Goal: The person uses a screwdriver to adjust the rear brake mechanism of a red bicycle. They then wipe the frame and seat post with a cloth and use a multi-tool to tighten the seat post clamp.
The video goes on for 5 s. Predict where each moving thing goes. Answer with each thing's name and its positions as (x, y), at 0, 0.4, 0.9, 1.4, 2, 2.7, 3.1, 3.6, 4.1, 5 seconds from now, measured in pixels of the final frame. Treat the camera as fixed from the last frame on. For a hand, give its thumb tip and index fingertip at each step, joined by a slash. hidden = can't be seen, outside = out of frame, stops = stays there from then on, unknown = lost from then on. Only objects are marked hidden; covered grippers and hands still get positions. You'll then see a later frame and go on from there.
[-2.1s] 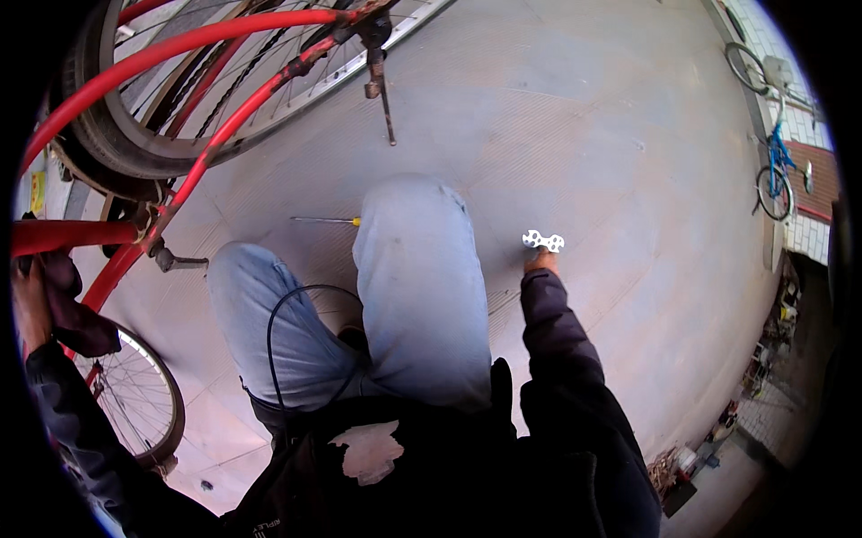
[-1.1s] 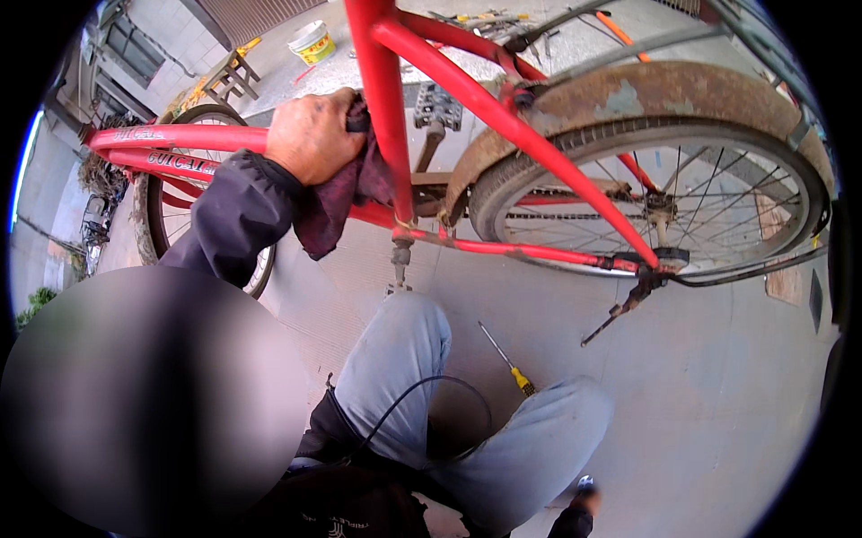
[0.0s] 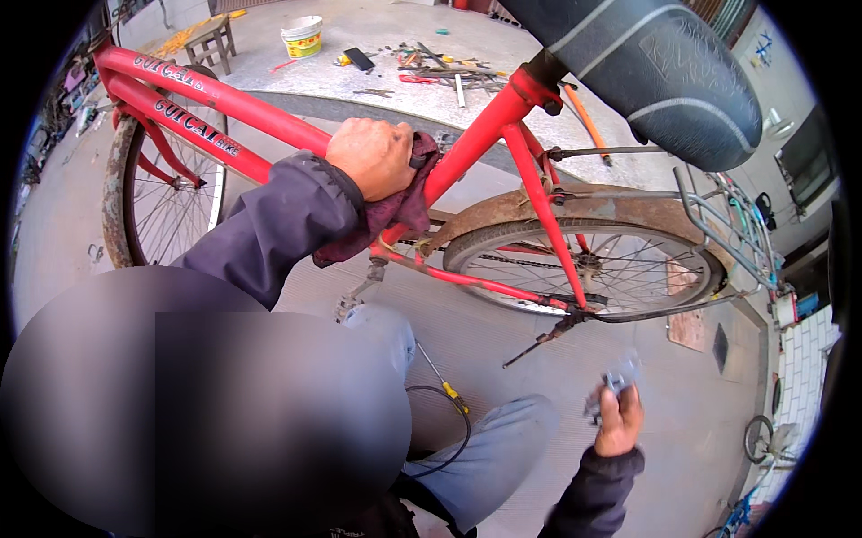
flat metal multi-hole wrench: (613, 390) (585, 175) (588, 137) (557, 130) (547, 129) (540, 201) (558, 203) (557, 222) (574, 177) (583, 138)
right hand: (608, 391)/(606, 383) (584, 189)/(577, 181) (585, 143)/(589, 138) (560, 134)/(569, 132) (546, 133)/(556, 153) (563, 164)/(557, 169) (597, 178)/(593, 168) (601, 202)/(587, 198) (625, 187)/(622, 167) (630, 142)/(627, 139)

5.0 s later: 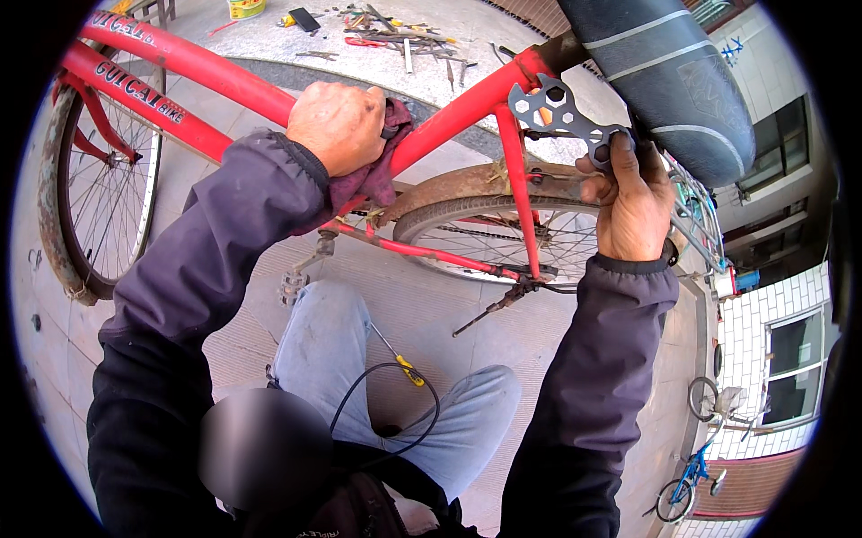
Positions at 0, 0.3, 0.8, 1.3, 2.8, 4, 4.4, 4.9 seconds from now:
flat metal multi-hole wrench: (572, 124) (562, 116) (591, 119) (590, 130) (546, 174) (477, 318) (573, 155) (575, 139)
right hand: (621, 135)/(614, 131) (619, 143)/(604, 138) (639, 151)/(625, 143) (637, 158)/(626, 151) (591, 189)/(592, 170) (460, 305)/(454, 307) (547, 147)/(542, 157) (545, 126)/(543, 139)

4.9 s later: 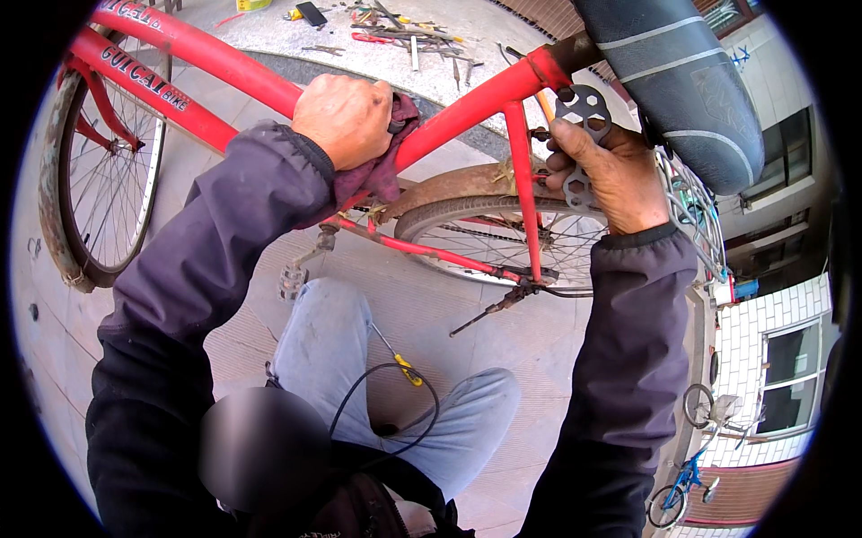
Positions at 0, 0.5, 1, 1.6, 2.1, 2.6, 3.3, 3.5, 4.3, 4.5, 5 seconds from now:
flat metal multi-hole wrench: (583, 140) (558, 183) (544, 165) (562, 114) (572, 101) (562, 91) (552, 105) (555, 94) (566, 96) stops
right hand: (554, 126)/(551, 139) (595, 128)/(539, 142) (564, 161)/(551, 132) (563, 128)/(562, 119) (572, 109)/(574, 106) (559, 99)/(570, 104) (554, 119)/(568, 116) (561, 111)/(575, 107) (566, 122)/(582, 122) (576, 119)/(589, 116) (577, 112)/(588, 108)

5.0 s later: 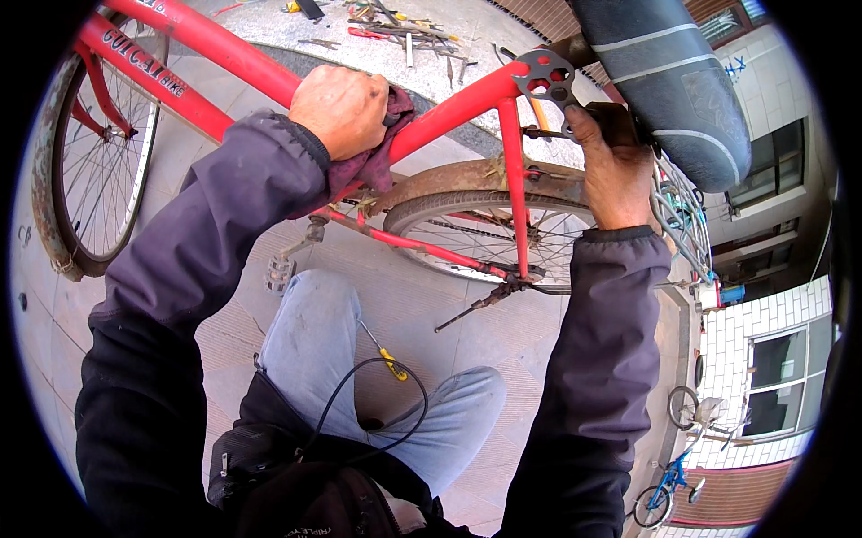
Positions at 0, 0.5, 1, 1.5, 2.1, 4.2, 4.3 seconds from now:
flat metal multi-hole wrench: (559, 94) (558, 94) (557, 94) (550, 89) (536, 88) (566, 100) (567, 99)
right hand: (570, 112)/(580, 109) (574, 112)/(577, 116) (568, 110)/(582, 126) (543, 121)/(567, 102) (535, 108)/(565, 89) (596, 131)/(598, 124) (599, 128)/(601, 120)

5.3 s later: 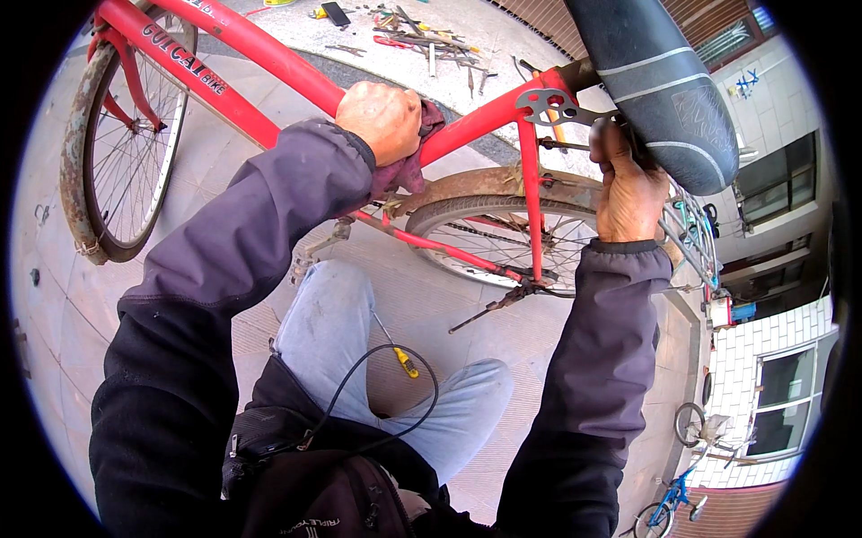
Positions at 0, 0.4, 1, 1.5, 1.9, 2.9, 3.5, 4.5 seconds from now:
flat metal multi-hole wrench: (572, 114) (578, 117) (576, 113) (574, 114) (570, 117) (563, 113) (583, 92) (568, 115)
maroon cloth: (405, 164) (406, 164) (406, 164) (405, 164) (400, 165) (398, 163) (435, 168) (447, 169)
left hand: (403, 126)/(396, 113) (403, 124)/(396, 112) (406, 123)/(397, 112) (406, 123)/(396, 112) (400, 123)/(393, 113) (403, 126)/(393, 112) (437, 102)/(437, 105) (445, 105)/(442, 113)
right hand: (609, 129)/(617, 120) (615, 135)/(620, 126) (599, 140)/(606, 141) (597, 145)/(596, 147) (590, 147)/(594, 146) (583, 142)/(583, 142) (605, 131)/(605, 128) (609, 128)/(619, 126)

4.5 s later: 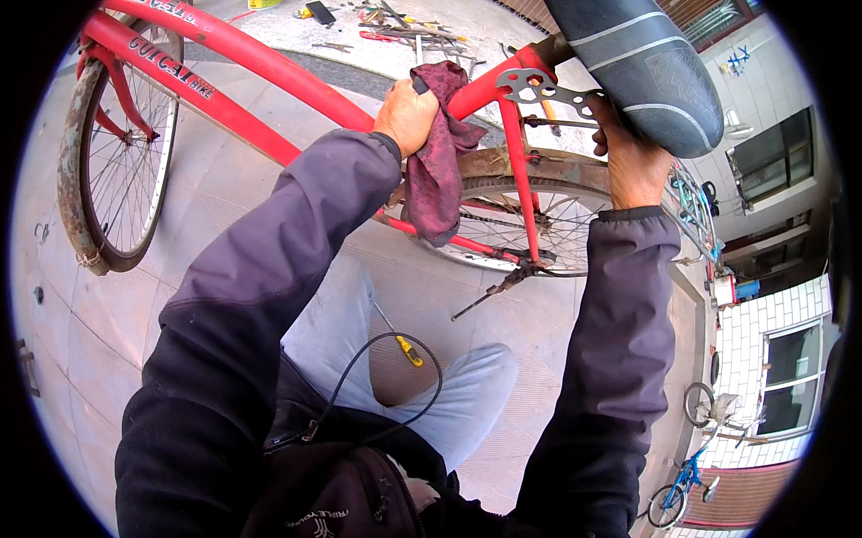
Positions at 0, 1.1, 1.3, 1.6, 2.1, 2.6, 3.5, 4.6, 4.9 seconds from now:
flat metal multi-hole wrench: (552, 93) (544, 101) (565, 97) (560, 97) (548, 97) (551, 112) (556, 94) stops
right hand: (593, 102)/(604, 101) (572, 129)/(573, 136) (592, 125)/(590, 128) (599, 129)/(588, 122) (595, 136)/(597, 111) (580, 131)/(602, 107) (593, 115)/(598, 104) (600, 102)/(601, 98) (589, 110)/(589, 108)

